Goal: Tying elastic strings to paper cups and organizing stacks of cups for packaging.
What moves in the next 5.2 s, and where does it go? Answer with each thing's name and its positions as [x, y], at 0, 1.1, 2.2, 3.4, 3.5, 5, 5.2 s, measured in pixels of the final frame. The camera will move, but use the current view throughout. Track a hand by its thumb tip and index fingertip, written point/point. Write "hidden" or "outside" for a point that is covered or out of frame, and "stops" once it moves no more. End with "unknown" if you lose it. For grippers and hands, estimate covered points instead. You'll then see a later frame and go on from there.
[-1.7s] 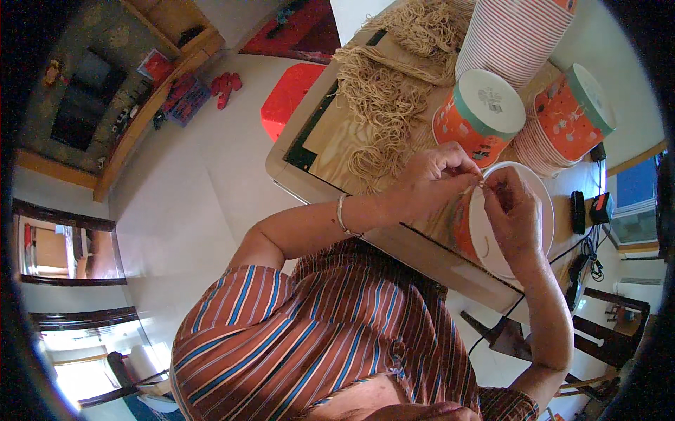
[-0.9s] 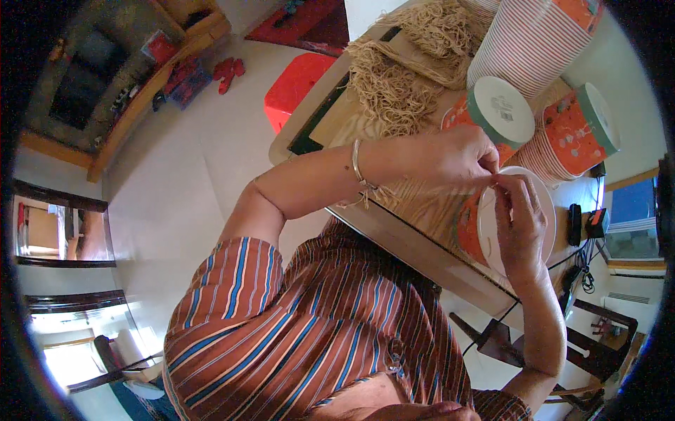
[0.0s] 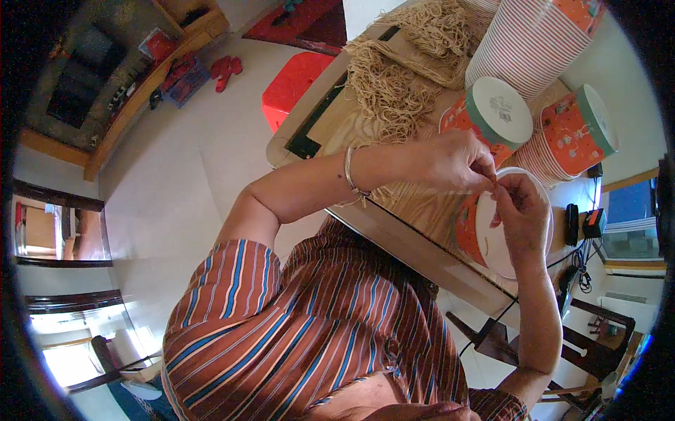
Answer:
tan elastic string: [495, 186] [491, 191] [496, 190] [498, 194] [498, 194] [506, 194] [506, 196]
left hand: [487, 190]/[488, 184] [483, 191]/[484, 188] [494, 189]/[492, 190] [486, 196]/[489, 188] [486, 196]/[488, 187] [496, 203]/[499, 191] [496, 201]/[496, 190]
right hand: [497, 186]/[496, 185] [501, 189]/[499, 188] [497, 191]/[501, 190] [507, 189]/[508, 195] [507, 189]/[508, 195] [514, 183]/[519, 183] [515, 186]/[520, 188]

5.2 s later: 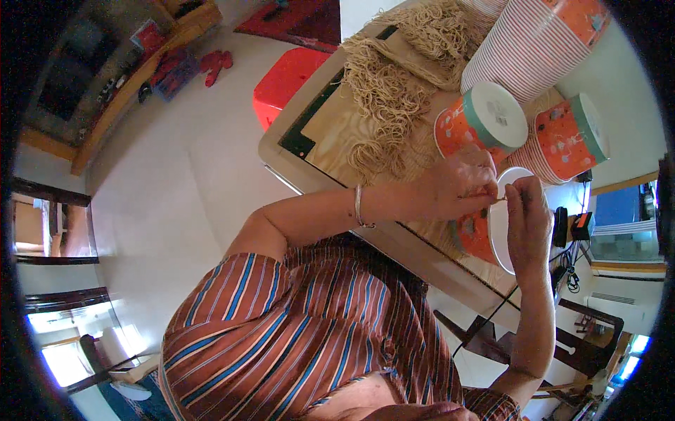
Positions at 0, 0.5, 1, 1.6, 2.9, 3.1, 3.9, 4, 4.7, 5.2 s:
orange paper bucket cup: [500, 223] [499, 219] [500, 217] [505, 207] [491, 212] [487, 215] [489, 225] stops
tan elastic string: [501, 199] [497, 200] [504, 201] [513, 210] [535, 240] [541, 230] [526, 246] [526, 248] [491, 264] [493, 257]
left hand: [491, 203]/[491, 193] [488, 203]/[491, 189] [485, 204]/[485, 197] [476, 210]/[479, 206] [464, 274]/[476, 272] [467, 287]/[482, 281] [516, 210]/[516, 215] [516, 205]/[513, 211] [491, 203]/[500, 195] [498, 193]/[501, 184]
right hand: [511, 189]/[515, 191] [509, 189]/[513, 192] [522, 191]/[525, 184] [550, 216]/[551, 213] [614, 190]/[615, 168] [619, 178]/[620, 157] [553, 204]/[552, 189] [554, 207]/[554, 191] [499, 207]/[510, 173] [524, 210]/[551, 175]

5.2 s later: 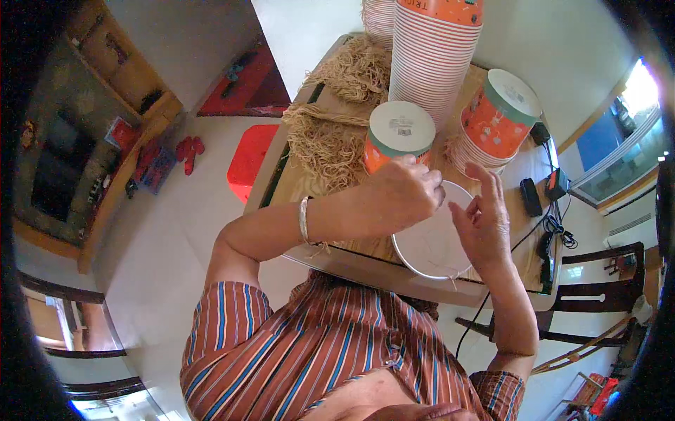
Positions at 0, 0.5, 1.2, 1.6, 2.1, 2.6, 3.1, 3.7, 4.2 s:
orange paper bucket cup: [436, 232] [436, 232] [436, 232] [436, 231] [452, 232] stops
tan elastic string: [440, 257] [438, 256] [428, 241] [428, 243] [448, 227] [449, 223] [445, 220] [444, 233] [448, 231]
left hand: [425, 204]/[426, 195] [428, 213]/[428, 207] [415, 218]/[418, 211] [413, 188]/[419, 171] [428, 198]/[420, 191] [452, 212]/[439, 214] [444, 211]/[436, 209] [440, 215]/[437, 212] [443, 211]/[441, 204]
right hand: [457, 207]/[468, 168] [438, 212]/[441, 177] [435, 223]/[438, 216] [442, 213]/[441, 216] [453, 215]/[451, 219] [450, 221]/[449, 223] [447, 216]/[447, 220] [449, 221]/[454, 218] [451, 219]/[455, 212]

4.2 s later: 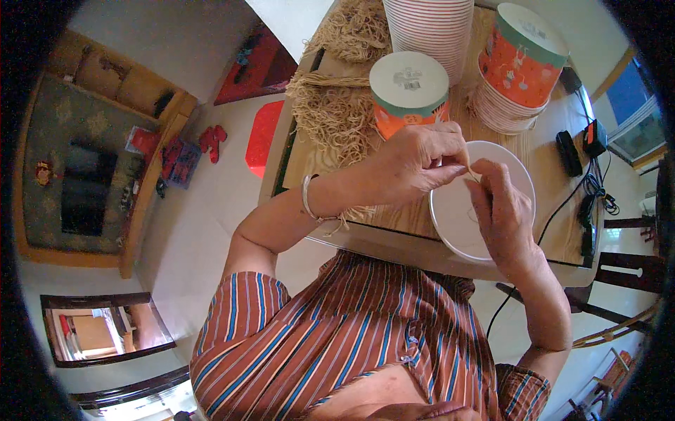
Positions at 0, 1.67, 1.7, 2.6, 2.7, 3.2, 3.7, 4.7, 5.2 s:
orange paper bucket cup: [481, 202] [482, 204] [482, 204] [484, 205] [484, 205] [485, 206] [482, 204] [493, 193] [495, 199]
tan elastic string: [471, 200] [453, 207] [453, 207] [453, 203] [453, 203] [446, 165] [462, 165] [470, 155] [478, 188]
left hand: [463, 175]/[460, 167] [439, 167]/[448, 157] [439, 167]/[447, 157] [442, 166]/[450, 160] [442, 167]/[450, 160] [423, 148]/[424, 143] [461, 154]/[463, 149] [471, 148]/[477, 139] [457, 196]/[467, 191]
right hand: [475, 184]/[478, 176] [463, 167]/[461, 176] [463, 168]/[461, 176] [459, 162]/[455, 170] [459, 163]/[454, 172] [455, 177]/[451, 185] [454, 186]/[455, 178] [460, 167]/[471, 167] [471, 159]/[470, 177]

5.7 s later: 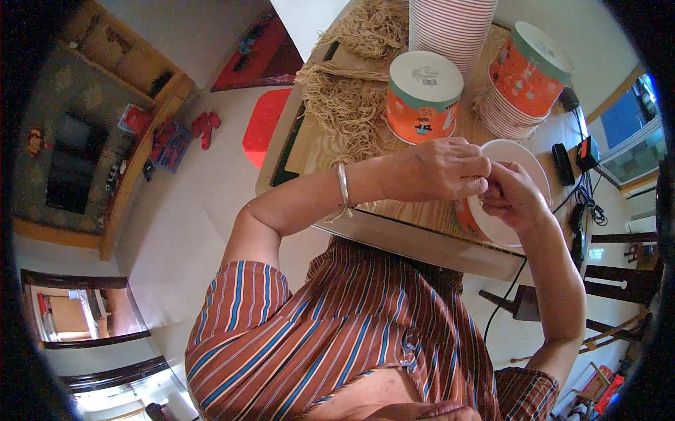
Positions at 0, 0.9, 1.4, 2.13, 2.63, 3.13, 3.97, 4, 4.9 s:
tan elastic string: [488, 186] [469, 168] [465, 167] [467, 163] [462, 162] [464, 166] stops
left hand: [469, 191]/[477, 186] [462, 165]/[461, 150] [461, 157]/[462, 146] [462, 159]/[465, 133] [448, 151]/[450, 132] [453, 160]/[456, 182] [457, 167]/[459, 159] [457, 168]/[459, 159] [463, 168]/[460, 160]
right hand: [484, 159]/[483, 176] [476, 170]/[474, 175] [471, 168]/[473, 172] [473, 169]/[477, 166] [471, 166]/[475, 168] stops

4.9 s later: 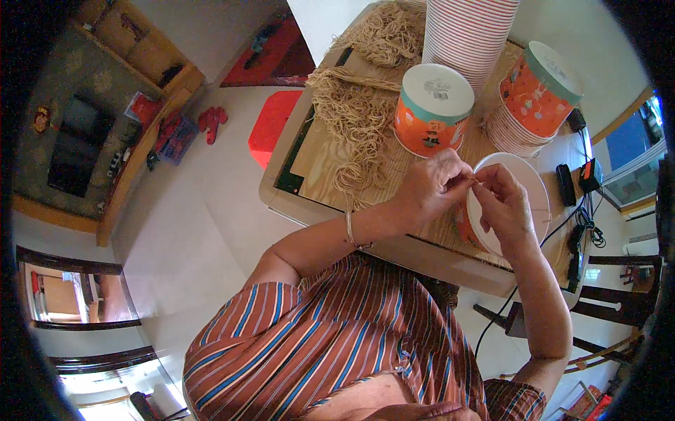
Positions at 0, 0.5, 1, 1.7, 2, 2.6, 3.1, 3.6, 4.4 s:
left hand: [469, 185]/[466, 176] [463, 184]/[460, 178] [460, 183]/[454, 186] [456, 181]/[456, 184] [456, 181]/[458, 179] [466, 183]/[467, 178] [468, 180]/[466, 174] [466, 185]/[467, 182] [473, 185]/[475, 182]

